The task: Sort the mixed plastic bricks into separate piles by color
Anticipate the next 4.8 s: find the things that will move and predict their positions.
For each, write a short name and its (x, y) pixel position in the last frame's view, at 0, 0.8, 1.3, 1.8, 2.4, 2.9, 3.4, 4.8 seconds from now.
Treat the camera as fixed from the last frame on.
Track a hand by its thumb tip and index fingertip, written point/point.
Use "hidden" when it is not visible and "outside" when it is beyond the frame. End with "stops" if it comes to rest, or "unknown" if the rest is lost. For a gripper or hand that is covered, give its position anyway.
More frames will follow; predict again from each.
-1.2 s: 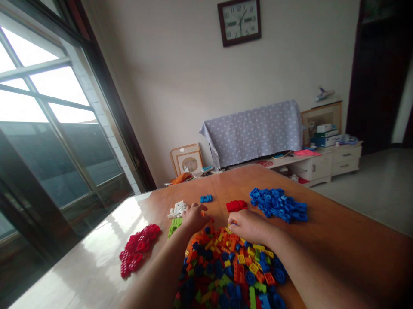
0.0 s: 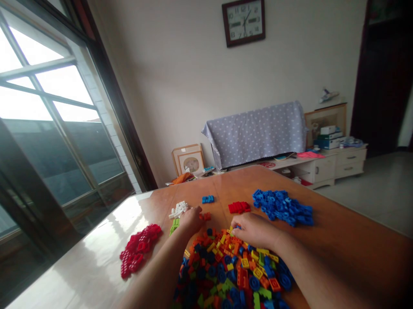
small orange brick: hidden hidden hidden (214, 231) (209, 223) (205, 217) stops
left hand: (202, 220)/(202, 214) (207, 220)/(208, 215) (210, 216)/(208, 210) (215, 233)/(216, 230) (197, 218)/(199, 218) (202, 221)/(204, 216) (200, 216)/(203, 211) (195, 252)/(200, 242)
right hand: (236, 232)/(235, 233) (235, 232)/(234, 232) (235, 231)/(234, 232) (234, 232)/(234, 233) (234, 232)/(235, 233) (235, 231)/(235, 233) (234, 232)/(234, 233) (227, 237)/(227, 239)

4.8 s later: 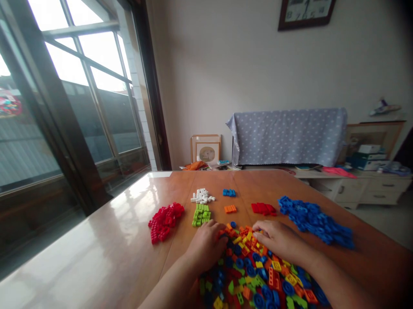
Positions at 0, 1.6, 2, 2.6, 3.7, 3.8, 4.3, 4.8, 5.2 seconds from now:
light blue brick: hidden (235, 191) (230, 191) (224, 192) (230, 197) stops
left hand: (226, 240)/(229, 231) (231, 238)/(229, 228) (231, 247)/(228, 230) (232, 247)/(228, 231) (228, 238)/(227, 231) (227, 237)/(227, 232) (224, 238)/(227, 234) (226, 239)/(226, 229) (228, 234)/(227, 227)
right hand: (258, 235)/(255, 236) (235, 191)/(234, 195) unknown

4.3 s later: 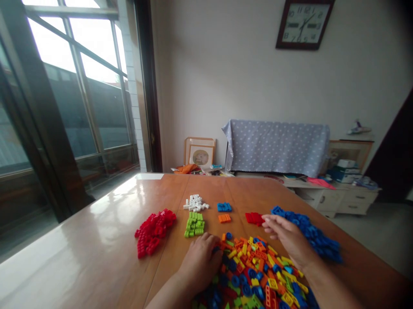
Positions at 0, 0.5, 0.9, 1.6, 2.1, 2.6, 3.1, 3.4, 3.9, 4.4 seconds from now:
small orange brick: hidden hidden hidden hidden hidden (252, 232) (239, 220) (236, 219) (231, 216) (229, 217)
left hand: (219, 252)/(222, 246) (221, 252)/(221, 240) (225, 248)/(223, 239) (228, 238)/(224, 243) (232, 247)/(235, 241) (211, 218)/(211, 215) (219, 246)/(219, 249) (221, 247)/(220, 249) (222, 248)/(221, 249) (219, 244)/(218, 247)
right hand: (267, 218)/(262, 217) (250, 242)/(245, 242) (252, 239)/(248, 241) (259, 232)/(256, 236) (249, 245)/(239, 238) (257, 235)/(258, 239) (239, 219)/(245, 227) (237, 220)/(240, 224) (236, 218)/(231, 217) (231, 217)/(229, 217)

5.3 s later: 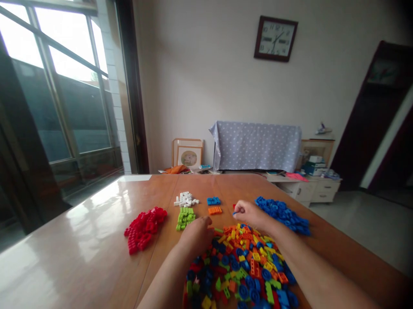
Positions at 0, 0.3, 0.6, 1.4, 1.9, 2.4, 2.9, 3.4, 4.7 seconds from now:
dark blue brick: (236, 212) (287, 204) (284, 205) hidden hidden hidden hidden hidden hidden
small orange brick: hidden hidden hidden hidden hidden (243, 222) (231, 211) (224, 210) (224, 209)
left hand: (213, 229)/(212, 227) (211, 227)/(210, 224) (213, 228)/(210, 227) (237, 255)/(228, 228) (234, 252)/(229, 233) (233, 252)/(228, 234) (233, 251)/(226, 236) (233, 252)/(224, 237) (233, 254)/(224, 237)
right hand: (236, 215)/(236, 214) (286, 202)/(288, 205) (286, 205)/(286, 206) (252, 228)/(250, 227) (253, 236)/(250, 235) (248, 224)/(245, 226) (233, 210)/(233, 212) (227, 210)/(228, 213) (226, 210)/(226, 212)

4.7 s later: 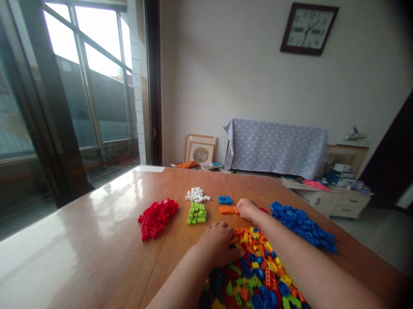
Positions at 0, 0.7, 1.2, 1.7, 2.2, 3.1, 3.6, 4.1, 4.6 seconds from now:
small orange brick: hidden hidden hidden hidden hidden (242, 231) (241, 229) (242, 216) (237, 208)
left hand: (246, 258)/(236, 238) (246, 257)/(237, 238) (235, 247)/(236, 241) (230, 244)/(234, 239) (230, 240)/(234, 237) (233, 237)/(235, 235) (236, 229)/(233, 236) (225, 210)/(223, 217) (219, 205)/(218, 212)
right hand: (238, 211)/(238, 213) (244, 212)/(242, 213) (261, 237)/(257, 235) (247, 231)/(244, 233) (247, 232)/(248, 235) (249, 235)/(248, 235) (243, 234)/(242, 234) (245, 218)/(245, 219) (238, 209)/(238, 211)

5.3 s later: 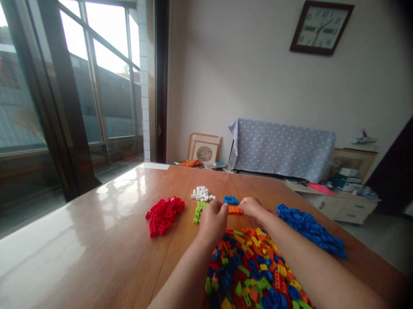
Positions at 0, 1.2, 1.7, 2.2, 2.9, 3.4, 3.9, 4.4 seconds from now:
left hand: (227, 204)/(224, 212) (228, 206)/(226, 213) (228, 206)/(227, 213) (227, 206)/(226, 213) (228, 206)/(227, 213) (228, 206)/(227, 214) (226, 206)/(226, 212) (227, 222)/(228, 212)
right hand: (239, 209)/(241, 212) (258, 234)/(254, 230) (252, 227)/(250, 225) (240, 211)/(244, 213) (242, 210)/(246, 214) (247, 234)/(241, 230) (234, 232)/(230, 231) unknown

